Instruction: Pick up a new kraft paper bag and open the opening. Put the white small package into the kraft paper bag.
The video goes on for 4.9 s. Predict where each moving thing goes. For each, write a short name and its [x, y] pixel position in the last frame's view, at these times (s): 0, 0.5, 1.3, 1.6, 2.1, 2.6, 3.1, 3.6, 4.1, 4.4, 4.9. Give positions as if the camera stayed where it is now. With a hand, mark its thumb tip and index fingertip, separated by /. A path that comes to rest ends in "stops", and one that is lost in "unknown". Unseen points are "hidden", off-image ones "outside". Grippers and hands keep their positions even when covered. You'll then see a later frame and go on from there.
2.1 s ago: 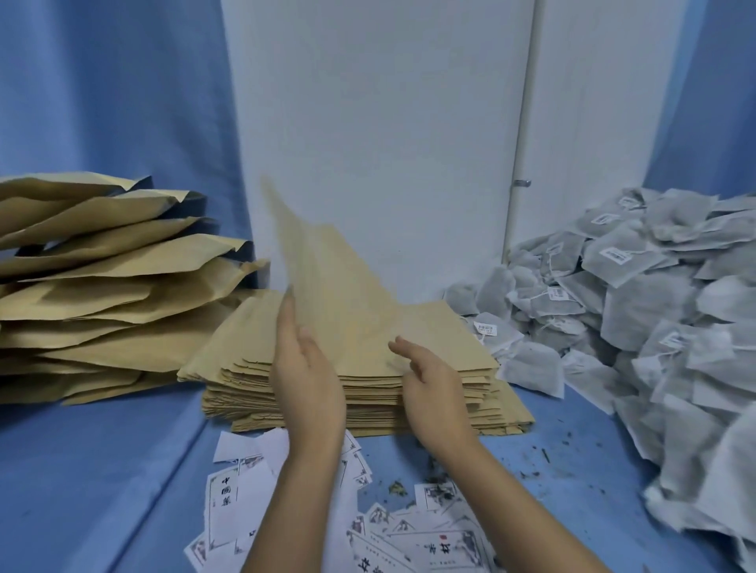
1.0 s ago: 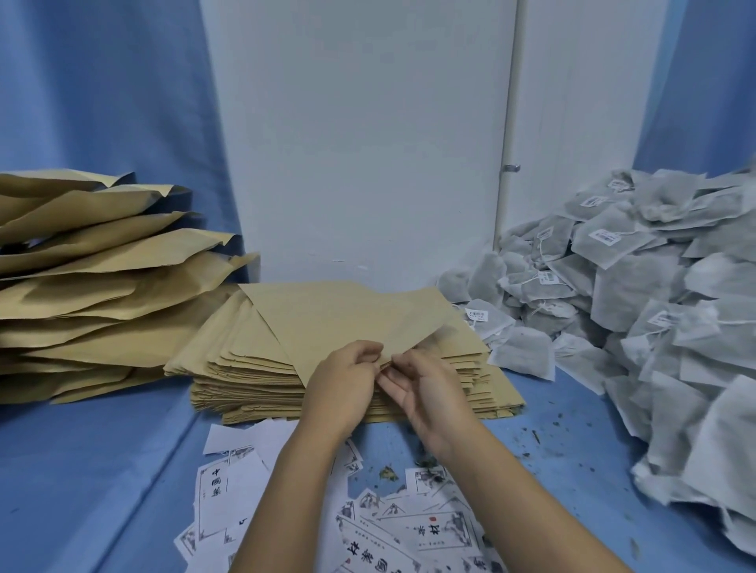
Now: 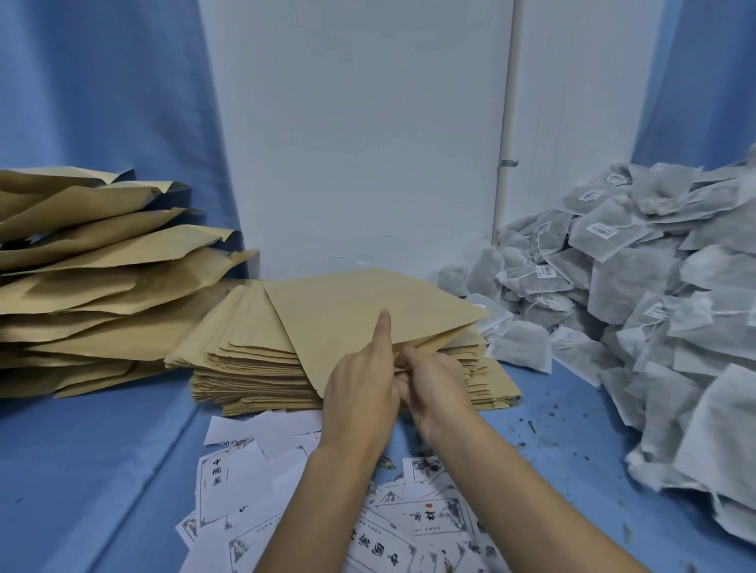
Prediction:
kraft paper bag: [364, 317] [378, 307] [390, 314] [350, 233] [365, 321] [364, 307] [376, 316] [397, 313] [409, 273] [411, 274] [394, 255]
white sachet with barcode tag: [489, 314] [489, 314] [489, 314] [489, 314] [489, 314] [489, 314] [489, 314] [489, 314] [481, 311] [477, 311] [487, 267]
left hand: [383, 350]/[375, 290] [390, 348]/[387, 284] [318, 363]/[327, 311] [350, 316]/[372, 315] [342, 369]/[349, 359] [309, 361]/[302, 306] [341, 311]/[307, 274] [333, 298]/[338, 275] [347, 266]/[352, 260] [348, 267]/[355, 261] [329, 255]/[334, 250]
right hand: [394, 365]/[408, 361] [398, 349]/[394, 344] [421, 342]/[418, 329] [395, 359]/[365, 282] [441, 350]/[417, 307] [450, 344]/[425, 294] [420, 309]/[434, 282] [518, 313]/[503, 294] [487, 313]/[488, 312] [471, 315]/[466, 305] [498, 277]/[505, 267]

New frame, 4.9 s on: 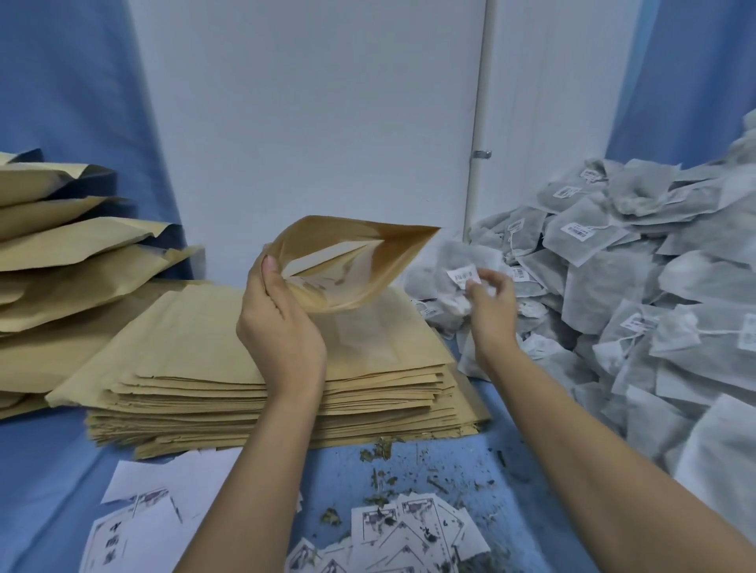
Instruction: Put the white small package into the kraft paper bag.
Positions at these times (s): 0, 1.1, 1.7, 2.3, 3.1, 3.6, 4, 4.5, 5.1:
kraft paper bag: [345, 262] [328, 292] [374, 295] [417, 294] [410, 293] [397, 283] [371, 293] [366, 287] [356, 302]
white sachet with barcode tag: [455, 274] [329, 302] [365, 297] [417, 294] [407, 293] [392, 289] hidden hidden hidden
small white sachet: [498, 373] [498, 373] [498, 373] [532, 342] [493, 361] [477, 321] [445, 305] [413, 284] [399, 316]
left hand: [260, 265]/[272, 255] [305, 286]/[298, 265] [329, 284]/[322, 265] [370, 285]/[365, 268] [352, 286]/[355, 272] [349, 271]/[349, 265] [366, 287]/[358, 271] [369, 287]/[359, 273] [372, 298]/[362, 282]
right hand: [468, 283]/[475, 273] [356, 265]/[362, 306] [473, 310]/[460, 322] [530, 358]/[560, 336] [510, 349]/[499, 343] [487, 319]/[471, 292] [457, 288]/[445, 295] [432, 273]/[428, 244] [410, 297]/[407, 322]

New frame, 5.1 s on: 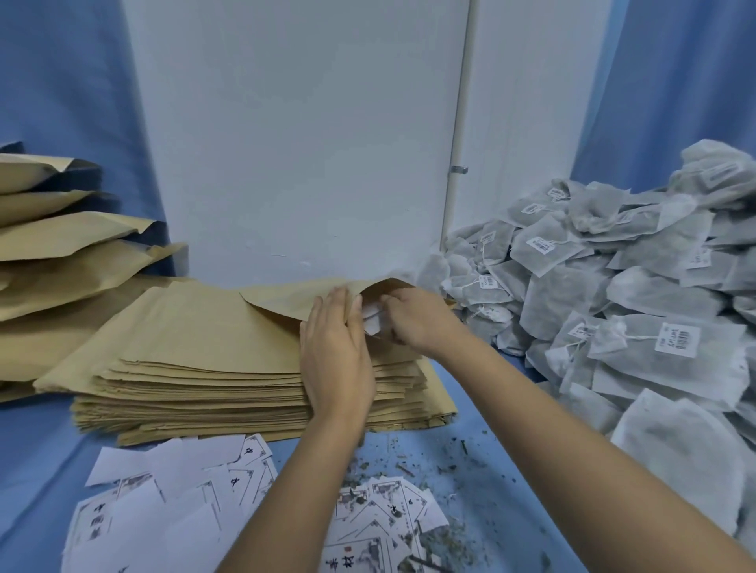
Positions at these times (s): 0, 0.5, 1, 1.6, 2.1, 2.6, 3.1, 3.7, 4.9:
kraft paper bag: [337, 302] [350, 310] [397, 299] [432, 288] [429, 286] [420, 285] [412, 282] [397, 280] [337, 303]
small white sachet: [374, 315] [393, 305] [417, 292] [467, 281] [465, 280] [451, 279] [436, 280] [410, 282] hidden
white sachet: [561, 299] [561, 299] [561, 299] [561, 299] [533, 296] [503, 323] [450, 324] [453, 317] [347, 319]
left hand: [351, 298]/[343, 284] [360, 315]/[355, 293] [372, 287]/[372, 275] [382, 277]/[391, 269] [377, 274]/[387, 269] [368, 274]/[379, 268] [357, 273]/[368, 268] [343, 272]/[355, 267] [325, 293]/[335, 280]
right hand: [386, 299]/[383, 322] [359, 314]/[356, 337] [491, 319]/[476, 320] [507, 324]/[519, 310] [510, 323]/[512, 317] [487, 333]/[512, 340] [448, 329]/[463, 314] [473, 315]/[489, 315] [359, 304]/[362, 318]

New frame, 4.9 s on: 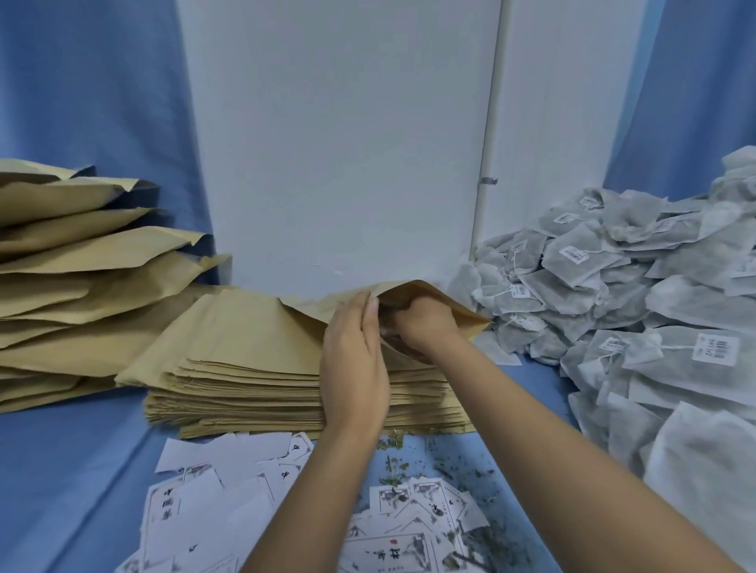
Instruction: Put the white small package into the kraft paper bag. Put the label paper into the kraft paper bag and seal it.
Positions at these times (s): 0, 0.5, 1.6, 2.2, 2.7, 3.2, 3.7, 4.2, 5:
kraft paper bag: [380, 310] [375, 319] [361, 344] [363, 344] [368, 342] [373, 348] [383, 344] stops
white sachet: [389, 325] [368, 323] [359, 350] [359, 349] [371, 350] [382, 358] hidden hidden hidden
white paper label: hidden hidden [304, 473] [341, 447] [376, 358] hidden hidden hidden hidden
left hand: [371, 300]/[377, 288] [348, 311]/[350, 294] [307, 337]/[310, 326] [307, 336]/[311, 324] [326, 342]/[332, 330] [335, 358]/[341, 351] [354, 377]/[347, 397] [372, 395]/[367, 407] [362, 390]/[352, 397]
right hand: [396, 311]/[399, 324] [374, 323]/[374, 328] [319, 474]/[284, 447] [328, 438]/[319, 432] [390, 361]/[383, 357] [374, 363]/[379, 379] [358, 364]/[354, 418] [375, 387]/[388, 403] [392, 380]/[409, 397]

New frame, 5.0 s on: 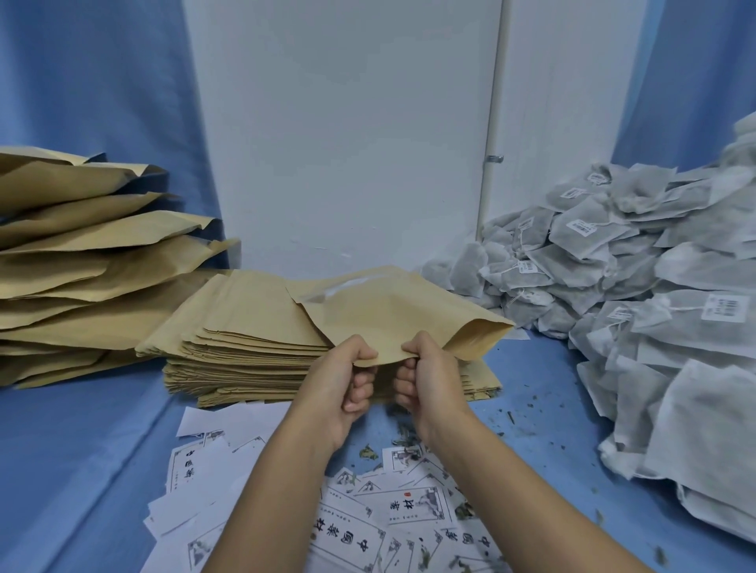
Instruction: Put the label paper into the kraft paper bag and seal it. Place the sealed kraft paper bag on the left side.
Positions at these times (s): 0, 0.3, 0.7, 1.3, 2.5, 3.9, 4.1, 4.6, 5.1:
kraft paper bag: [396, 313] [399, 312] [401, 315] [376, 318] [313, 320] [362, 317] [361, 316] [346, 318] [287, 302]
left hand: [373, 355]/[364, 360] [365, 349]/[358, 353] [367, 345]/[367, 357] [371, 346]/[367, 360] [370, 355]/[362, 367] [312, 350]/[326, 369] [288, 348]/[316, 365] [264, 346]/[281, 374] [292, 328]/[276, 298]
right hand: [402, 346]/[419, 360] [404, 346]/[412, 359] [404, 347]/[414, 361] [396, 346]/[406, 362] [383, 358]/[395, 372] [420, 352]/[429, 362] [416, 353]/[427, 365] [404, 356]/[414, 365] [373, 343]/[370, 339]

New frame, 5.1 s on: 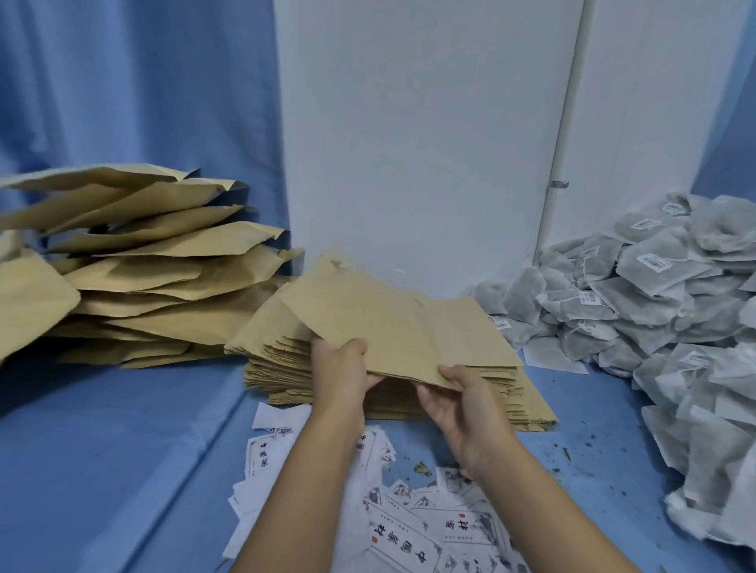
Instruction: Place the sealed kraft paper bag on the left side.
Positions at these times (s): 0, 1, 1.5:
kraft paper bag: [364, 321] [133, 164] [108, 156]
left hand: [360, 342]/[347, 313] [137, 194]/[144, 193] [194, 213]/[195, 198]
right hand: [433, 364]/[431, 360] [197, 194]/[197, 198] [228, 245]/[223, 243]

